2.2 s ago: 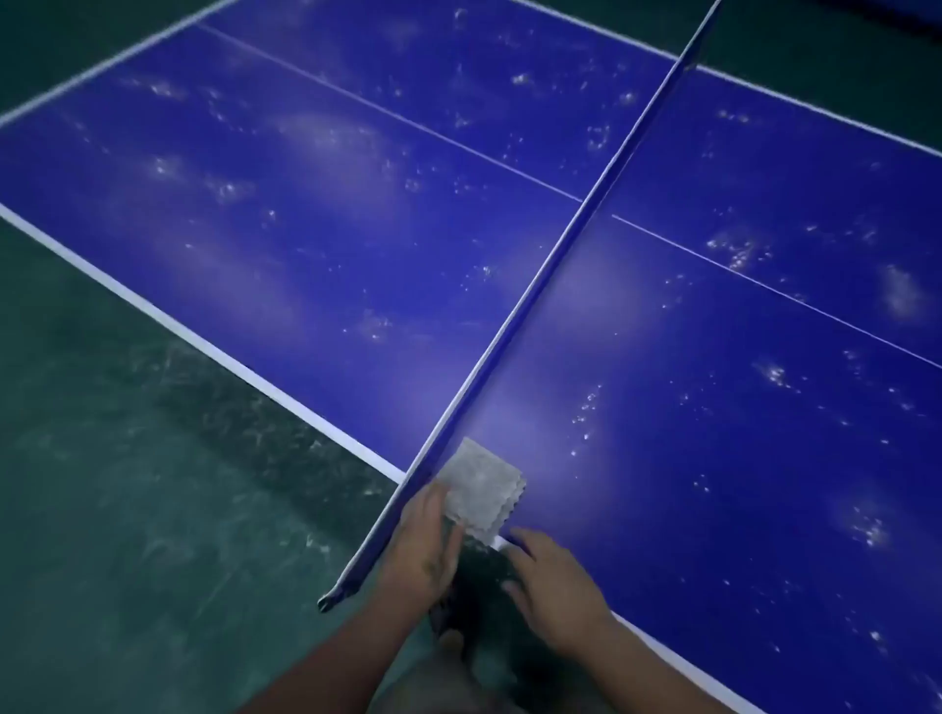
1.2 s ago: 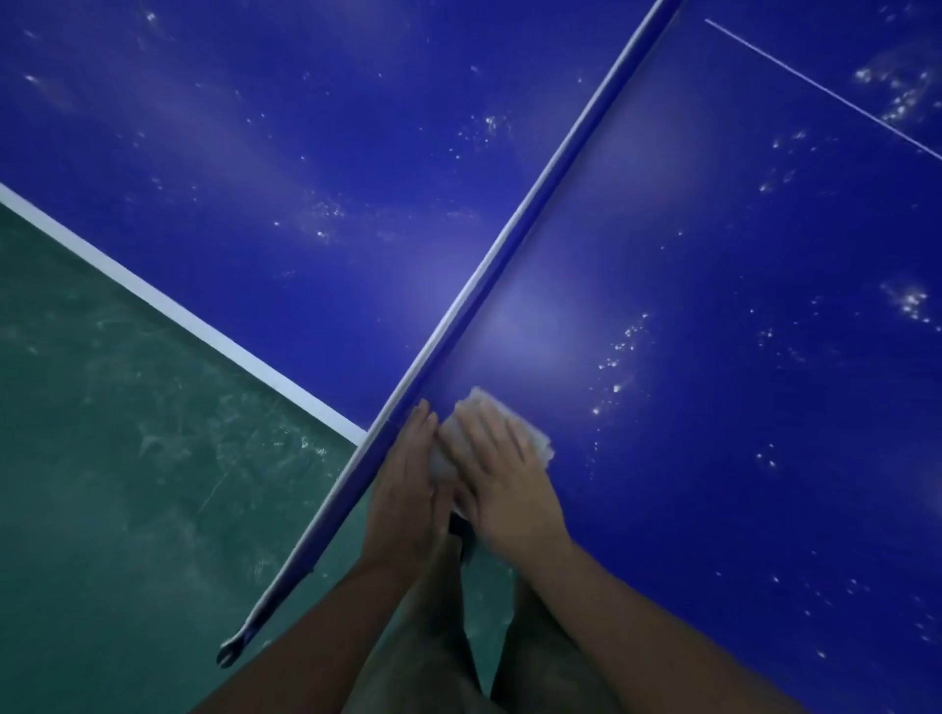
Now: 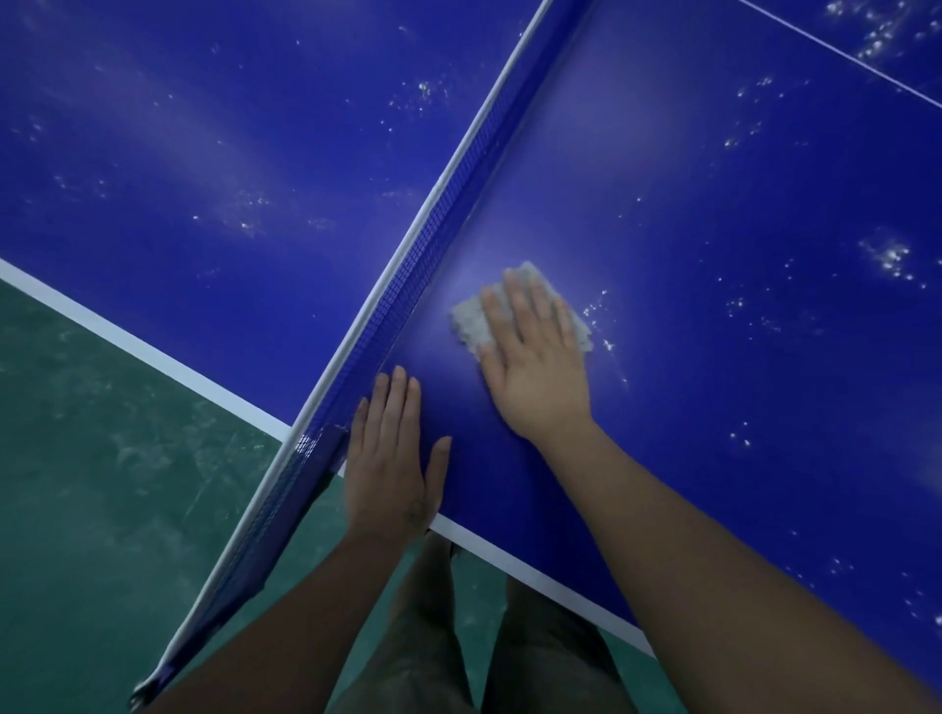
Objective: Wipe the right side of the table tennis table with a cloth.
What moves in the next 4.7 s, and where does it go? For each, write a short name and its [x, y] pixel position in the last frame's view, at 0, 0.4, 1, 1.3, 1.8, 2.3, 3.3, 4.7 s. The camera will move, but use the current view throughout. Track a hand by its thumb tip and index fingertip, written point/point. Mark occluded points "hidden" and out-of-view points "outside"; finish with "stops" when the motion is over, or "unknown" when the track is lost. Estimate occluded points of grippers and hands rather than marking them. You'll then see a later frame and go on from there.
light grey cleaning cloth: [520, 321] [517, 304] [570, 232] [673, 231] [702, 180] [715, 116] [707, 51] [732, 167]
left hand: [439, 434]/[402, 381] [436, 427]/[414, 379] [517, 280]/[497, 234] [560, 235]/[537, 185] [554, 235]/[538, 183] stops
right hand: [493, 339]/[500, 287] [481, 316]/[496, 267] [533, 245]/[547, 197] [638, 228]/[672, 186] [668, 180]/[705, 140] [686, 119]/[713, 88] [668, 55]/[707, 12] [691, 180]/[712, 132]

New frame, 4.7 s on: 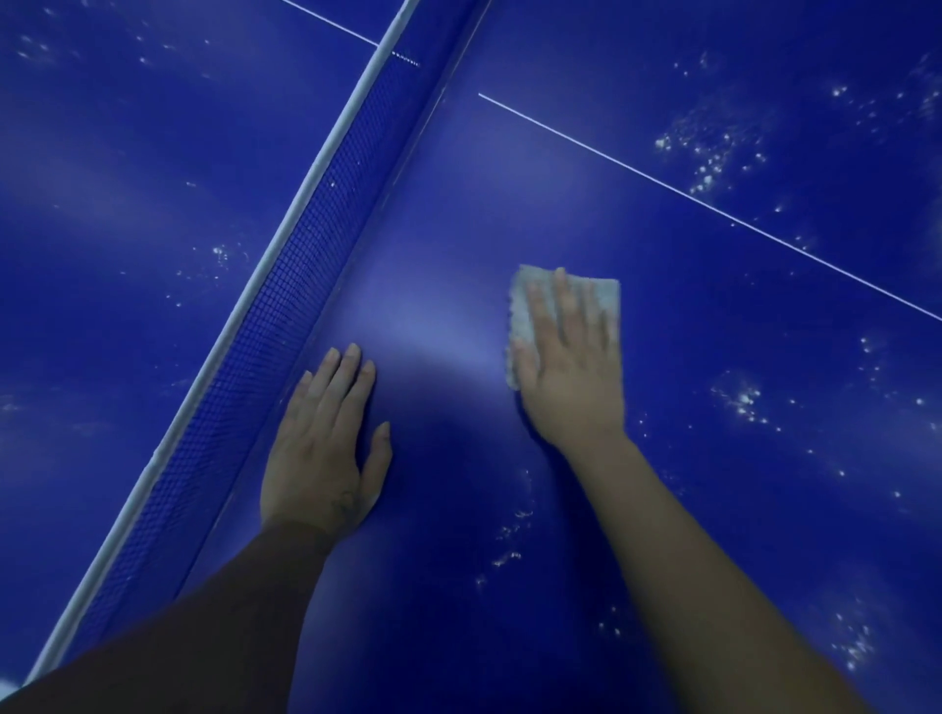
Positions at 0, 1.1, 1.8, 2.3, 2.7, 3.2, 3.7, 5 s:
light grey cleaning cloth: [565, 330] [500, 449] [505, 511] [481, 522] [574, 576] [592, 631] [541, 606] outside
left hand: [377, 419]/[358, 360] [376, 419]/[357, 360] [377, 418]/[358, 360] [378, 421]/[357, 363] [336, 553]/[323, 491] [325, 550]/[321, 489] [331, 553]/[322, 492] [335, 562]/[319, 496]
right hand: [529, 338]/[546, 283] [458, 459]/[476, 397] [463, 523]/[484, 462] [438, 531]/[466, 471] [532, 563]/[578, 517] [551, 623]/[595, 577] [494, 614]/[522, 553] outside/[557, 692]

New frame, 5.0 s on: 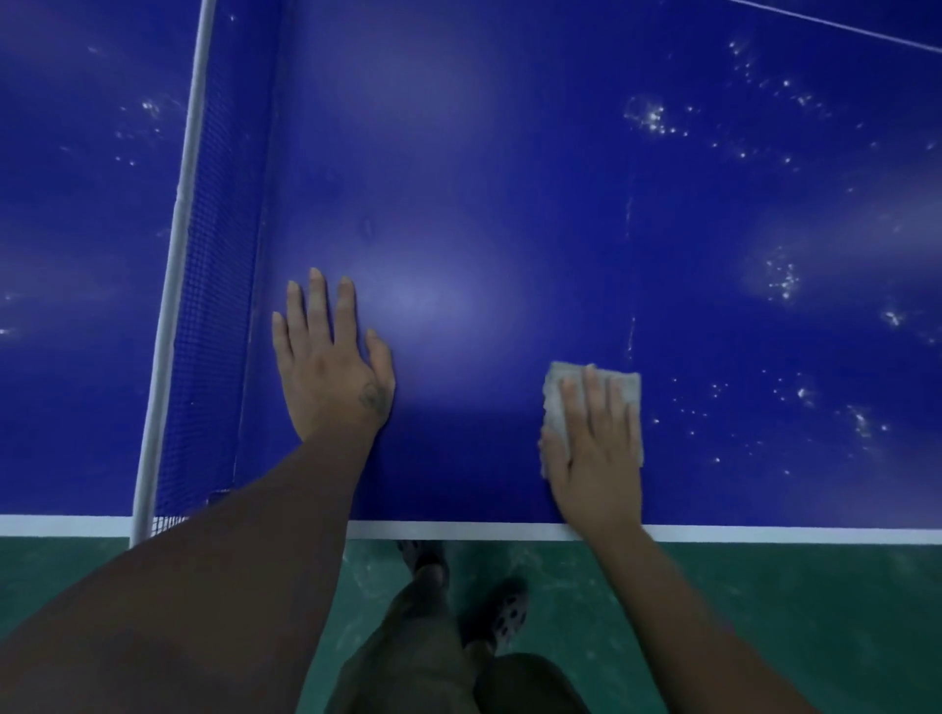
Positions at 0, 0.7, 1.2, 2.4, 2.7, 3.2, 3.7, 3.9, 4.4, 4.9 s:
light grey cleaning cloth: [592, 420] [634, 444] [689, 452] [706, 358] [635, 322] [659, 320] [714, 252] [634, 213] [665, 189] [745, 142]
left hand: [364, 327]/[330, 276] [412, 332]/[384, 293] [520, 321]/[478, 276] [512, 313]/[474, 277] [549, 238]/[505, 200] [544, 233]/[501, 193] [540, 234]/[500, 193] stops
right hand: [556, 426]/[577, 377] [601, 453]/[612, 403] [657, 469]/[662, 420] [673, 365]/[690, 320] [604, 334]/[613, 286] [628, 331]/[639, 278] [688, 258]/[702, 214] [610, 216]/[611, 173] [641, 191]/[644, 151] [723, 137]/[742, 103]

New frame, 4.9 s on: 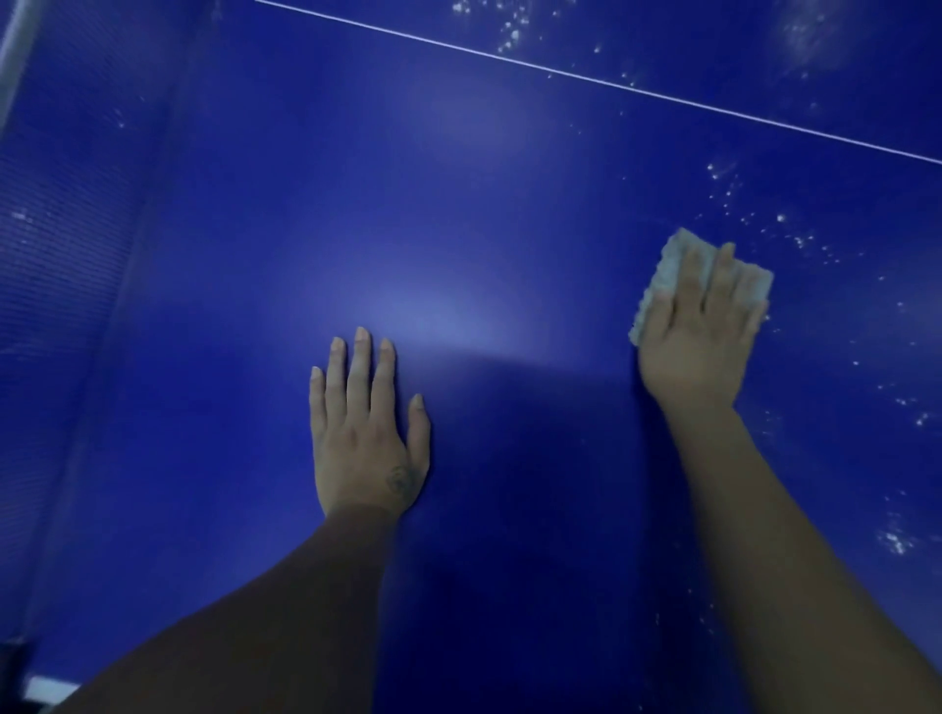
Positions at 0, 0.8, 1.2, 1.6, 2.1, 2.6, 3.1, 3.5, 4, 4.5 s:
light grey cleaning cloth: [701, 299] [635, 279] [552, 148] [634, 165] [739, 166] [686, 190] [647, 258] [716, 266] [762, 325] [676, 396]
left hand: [408, 392]/[370, 340] [437, 343]/[405, 305] [474, 296]/[427, 246] [475, 295]/[427, 245] [474, 296]/[425, 245] [476, 296]/[427, 245] [474, 297]/[427, 245] [474, 297]/[428, 245] [476, 300]/[430, 249] [477, 440]/[449, 379]
right hand: [671, 292]/[705, 249] [598, 275]/[629, 228] [518, 150]/[531, 98] [601, 161]/[627, 120] [715, 156]/[741, 115] [655, 188]/[678, 142] [617, 259]/[638, 213] [689, 253]/[724, 214] [740, 315]/[772, 277] [649, 396]/[660, 343]

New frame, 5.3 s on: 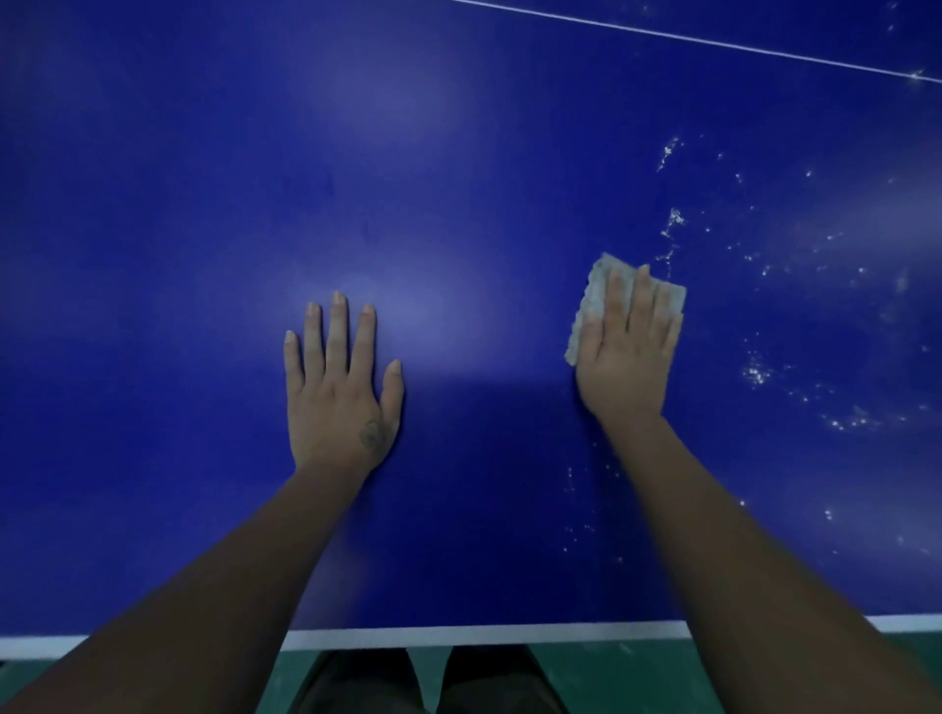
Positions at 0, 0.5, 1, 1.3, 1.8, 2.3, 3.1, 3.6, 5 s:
light grey cleaning cloth: [626, 319] [612, 381] [542, 476] [645, 412] [632, 479] [589, 554] [740, 532] [667, 488] [745, 349]
left hand: [390, 360]/[355, 305] [394, 466]/[362, 413] [393, 467]/[363, 412] [393, 466]/[364, 412] [396, 467]/[367, 412] [400, 474]/[367, 416] [495, 411]/[446, 361] [567, 359]/[531, 310] [554, 354]/[528, 307]
right hand: [600, 313]/[625, 272] [582, 393]/[597, 338] [513, 493]/[516, 434] [617, 414]/[638, 365] [606, 491]/[614, 436] [558, 564]/[565, 508] [709, 541]/[720, 489] [643, 504]/[641, 450] [722, 356]/[731, 310]

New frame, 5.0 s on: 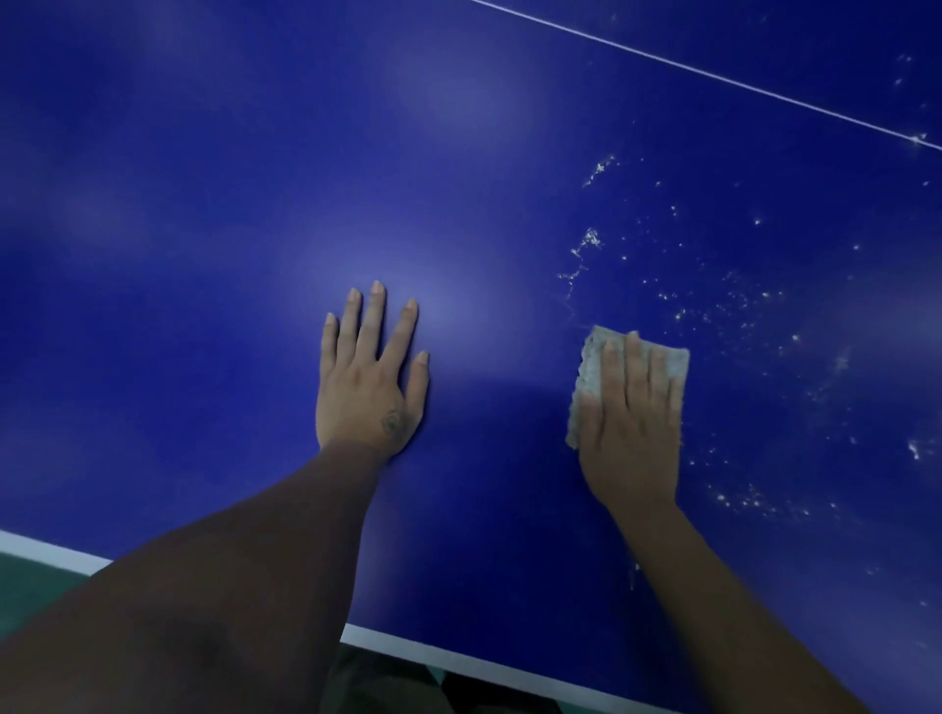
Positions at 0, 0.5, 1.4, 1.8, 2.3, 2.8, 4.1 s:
light grey cleaning cloth: [629, 392] [625, 314] [562, 248] [651, 210] [648, 138] [555, 87] [674, 195]
right hand: [600, 392]/[627, 347] [593, 315]/[618, 267] [531, 251]/[543, 199] [622, 206]/[652, 164] [621, 131]/[644, 90] [522, 89]/[537, 41] [641, 193]/[671, 152]

